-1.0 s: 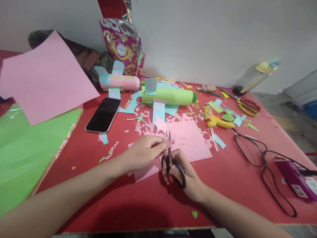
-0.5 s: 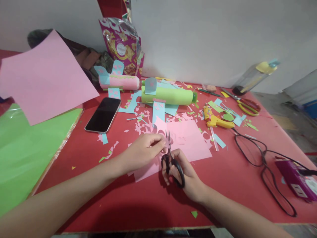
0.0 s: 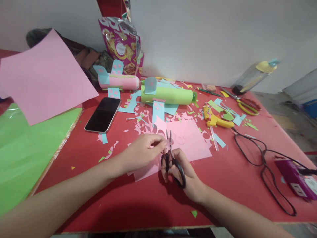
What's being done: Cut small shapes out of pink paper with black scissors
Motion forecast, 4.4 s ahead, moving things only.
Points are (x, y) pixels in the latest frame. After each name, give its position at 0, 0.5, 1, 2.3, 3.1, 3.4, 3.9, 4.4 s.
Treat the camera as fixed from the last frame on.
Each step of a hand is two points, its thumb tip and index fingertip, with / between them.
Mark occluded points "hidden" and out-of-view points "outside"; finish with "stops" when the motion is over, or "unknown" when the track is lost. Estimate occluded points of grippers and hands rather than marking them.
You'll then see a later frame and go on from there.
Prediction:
black scissors: (171, 162) (171, 162) (171, 163) (168, 164) (185, 152) (184, 153) stops
small pink paper piece: (168, 142) (166, 140) (166, 138) (157, 138) (162, 139) (149, 128) (139, 124) hidden
left hand: (167, 142)/(164, 154) (165, 138)/(159, 148) (163, 137)/(156, 147) (157, 137)/(150, 145) (162, 140)/(161, 147) (150, 127)/(146, 130) (137, 128)/(136, 130) (131, 117)/(136, 118)
right hand: (173, 166)/(173, 163) (172, 166)/(174, 164) (172, 166)/(173, 164) (168, 169)/(171, 164) (183, 156)/(186, 154) (180, 156)/(185, 155) (178, 157)/(182, 156) (177, 157)/(182, 156)

